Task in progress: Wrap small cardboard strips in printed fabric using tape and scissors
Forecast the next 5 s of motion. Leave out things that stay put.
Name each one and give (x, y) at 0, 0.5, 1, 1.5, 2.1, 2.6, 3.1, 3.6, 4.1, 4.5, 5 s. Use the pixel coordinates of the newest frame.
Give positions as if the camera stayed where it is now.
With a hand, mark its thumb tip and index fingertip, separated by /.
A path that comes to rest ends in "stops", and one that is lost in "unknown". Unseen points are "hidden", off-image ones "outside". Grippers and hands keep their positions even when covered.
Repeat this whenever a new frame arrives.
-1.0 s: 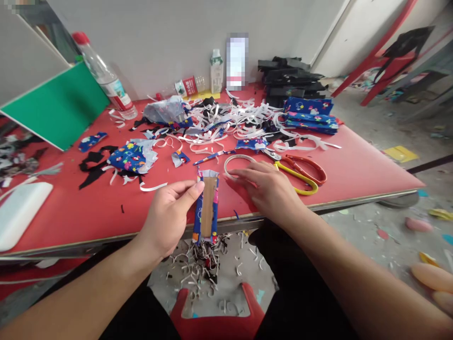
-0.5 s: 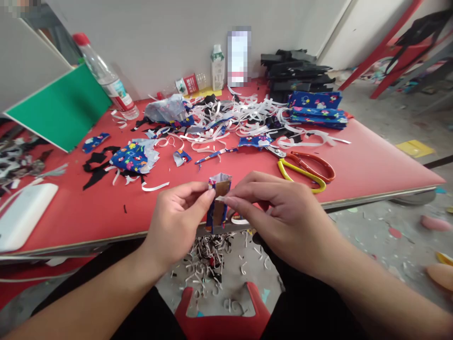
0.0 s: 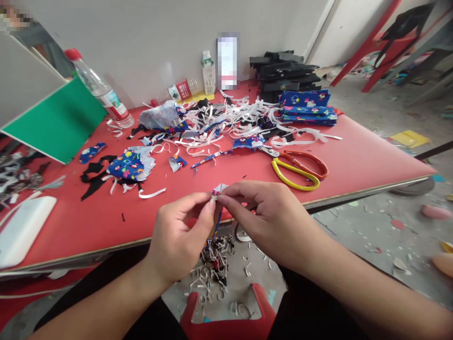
cardboard strip wrapped in blue printed fabric: (217, 211) (220, 202) (208, 220) (224, 231) (219, 229) (225, 223) (218, 221) (224, 245) (206, 211) (195, 181) (180, 150)
thin roll of white tape: (246, 225) (249, 232) (252, 222) (245, 214) (251, 206) (248, 200) (243, 203) (238, 190) (234, 177) (223, 156) (217, 158)
left hand: (216, 202)/(227, 199) (217, 200)/(219, 206) (202, 189)/(207, 198) (206, 188)/(213, 198) (215, 194)/(217, 198) (222, 198)/(227, 197) (216, 199)/(228, 197) (217, 199)/(219, 206) (208, 185)/(199, 178) (189, 157)/(186, 161) (172, 149)/(174, 154)
right hand: (221, 197)/(215, 205) (219, 204)/(218, 214) (222, 191)/(234, 210) (223, 191)/(227, 204) (226, 195)/(226, 183) (228, 198)/(227, 201) (222, 202)/(221, 204) (222, 198)/(222, 203) (256, 136)/(243, 114) (227, 145)/(225, 132) (194, 144)/(187, 142)

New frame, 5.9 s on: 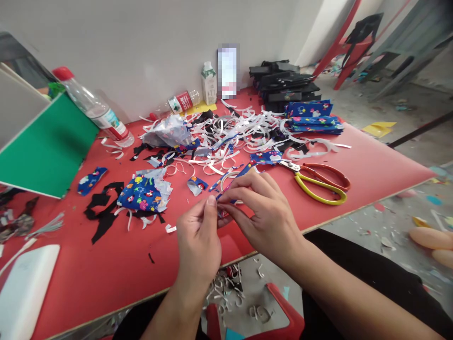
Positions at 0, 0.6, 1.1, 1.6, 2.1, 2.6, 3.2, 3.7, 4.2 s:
cardboard strip wrapped in blue printed fabric: (234, 186) (236, 186) (212, 180) (237, 203) (245, 222) (267, 231) (262, 220) (255, 233) (258, 229)
left hand: (215, 195)/(229, 201) (218, 196)/(232, 204) (192, 182)/(198, 195) (220, 194)/(230, 199) (220, 197)/(223, 199) (221, 230)/(238, 216) (238, 215)/(238, 244) (230, 202)/(232, 235) (235, 206)/(235, 237)
right hand: (223, 199)/(221, 203) (228, 197)/(225, 202) (233, 224)/(239, 230) (237, 207)/(230, 206) (233, 205)/(237, 219) (244, 214)/(255, 231) (247, 211)/(247, 220) (240, 228)/(230, 226) (241, 224)/(230, 221)

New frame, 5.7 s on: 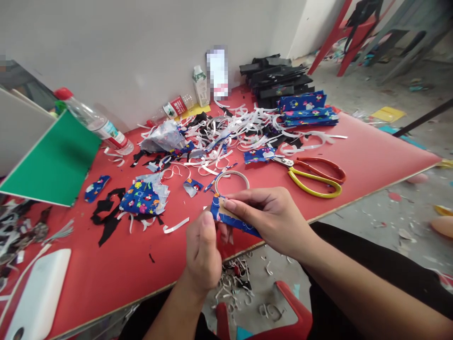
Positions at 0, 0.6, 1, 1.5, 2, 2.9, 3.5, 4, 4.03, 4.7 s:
cardboard strip wrapped in blue printed fabric: (237, 217) (233, 184) (230, 223) (232, 232) (188, 220) (226, 229) (223, 224) stops
thin roll of white tape: (232, 185) (232, 185) (232, 185) (232, 185) (230, 186) (246, 218) (238, 224) (239, 225) (240, 225) (248, 206)
left hand: (206, 211)/(224, 237) (213, 202)/(227, 201) (224, 202)/(225, 204) (221, 201)/(222, 207) (176, 192)/(179, 197) (225, 205)/(223, 199) (220, 203)/(219, 198) (214, 202)/(216, 199) (213, 201)/(215, 199) (213, 201)/(210, 199)
right hand: (221, 204)/(217, 217) (244, 178)/(248, 162) (230, 209)/(230, 200) (221, 207)/(225, 206) (228, 203)/(222, 198) (229, 198)/(229, 204) (220, 200)/(221, 205) (222, 203)/(219, 204) (222, 203)/(219, 201) (228, 196)/(230, 182)

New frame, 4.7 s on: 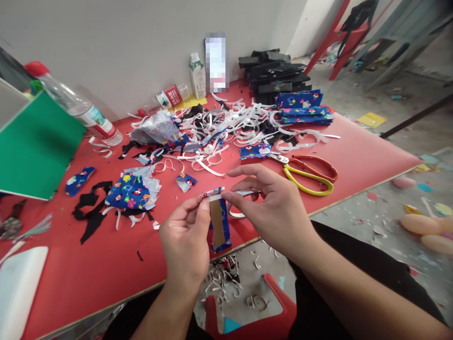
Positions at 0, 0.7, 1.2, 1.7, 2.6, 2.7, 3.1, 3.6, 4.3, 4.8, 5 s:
cardboard strip wrapped in blue printed fabric: (219, 222) (217, 220) (222, 224) (213, 231) (226, 201) (229, 202) (217, 211) (218, 212) (218, 216) (223, 210) (217, 207)
thin roll of white tape: (244, 202) (244, 200) (240, 196) (237, 193) (245, 170) stops
left hand: (208, 197)/(205, 194) (217, 200)/(195, 184) (218, 200)/(194, 182) (210, 196)/(189, 191) (210, 199)/(203, 203) (208, 198)/(206, 203) (208, 200)/(216, 206) (211, 204)/(220, 205) (207, 201)/(215, 204) (210, 204)/(217, 207) (199, 196)/(204, 200)
right hand: (223, 191)/(226, 177) (223, 201)/(220, 202) (227, 200)/(225, 205) (235, 196)/(230, 202) (255, 170)/(251, 165) (261, 171)/(255, 167) (217, 204)/(214, 204) (220, 205)/(220, 208) (218, 211)/(210, 204) (217, 208)/(220, 208) (218, 219)/(222, 220)

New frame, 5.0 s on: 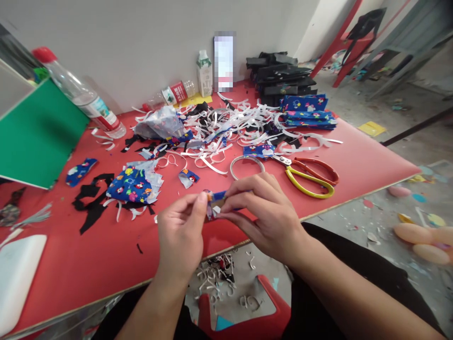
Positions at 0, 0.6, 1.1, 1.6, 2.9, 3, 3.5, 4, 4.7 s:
cardboard strip wrapped in blue printed fabric: (221, 202) (235, 207) (236, 215) (246, 232) (243, 235) (243, 235) (243, 232) (238, 222) (253, 232)
left hand: (203, 190)/(208, 195) (217, 195)/(220, 191) (212, 215)/(223, 194) (217, 202)/(222, 202) (210, 202)/(218, 243) (216, 208)/(219, 244) (213, 206)/(220, 235) (219, 206)/(225, 228) (235, 216)/(232, 243)
right hand: (221, 213)/(225, 215) (223, 201)/(227, 224) (221, 202)/(233, 228) (231, 237)/(253, 250) (226, 237)/(249, 249) (226, 237)/(246, 248) (223, 238)/(239, 249) (225, 220)/(234, 234) (235, 237)/(257, 246)

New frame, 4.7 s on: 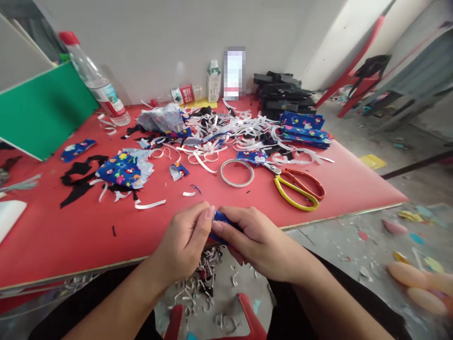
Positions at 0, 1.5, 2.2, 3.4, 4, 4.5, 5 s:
cardboard strip wrapped in blue printed fabric: (224, 226) (216, 204) (210, 210) (207, 210) (208, 209) (210, 206) (207, 210)
thin roll of white tape: (237, 173) (244, 209) (230, 224) (251, 209) (254, 206) (258, 211) (251, 207)
left hand: (210, 207)/(203, 235) (210, 201)/(220, 196) (208, 203)/(220, 206) (184, 192)/(193, 205) (181, 197)/(192, 206) (184, 197)/(190, 202) (180, 197)/(190, 209)
right hand: (205, 227)/(227, 242) (224, 204)/(220, 177) (215, 209)/(210, 177) (228, 201)/(230, 205) (227, 196)/(230, 205) (224, 194)/(237, 184) (220, 200)/(226, 198)

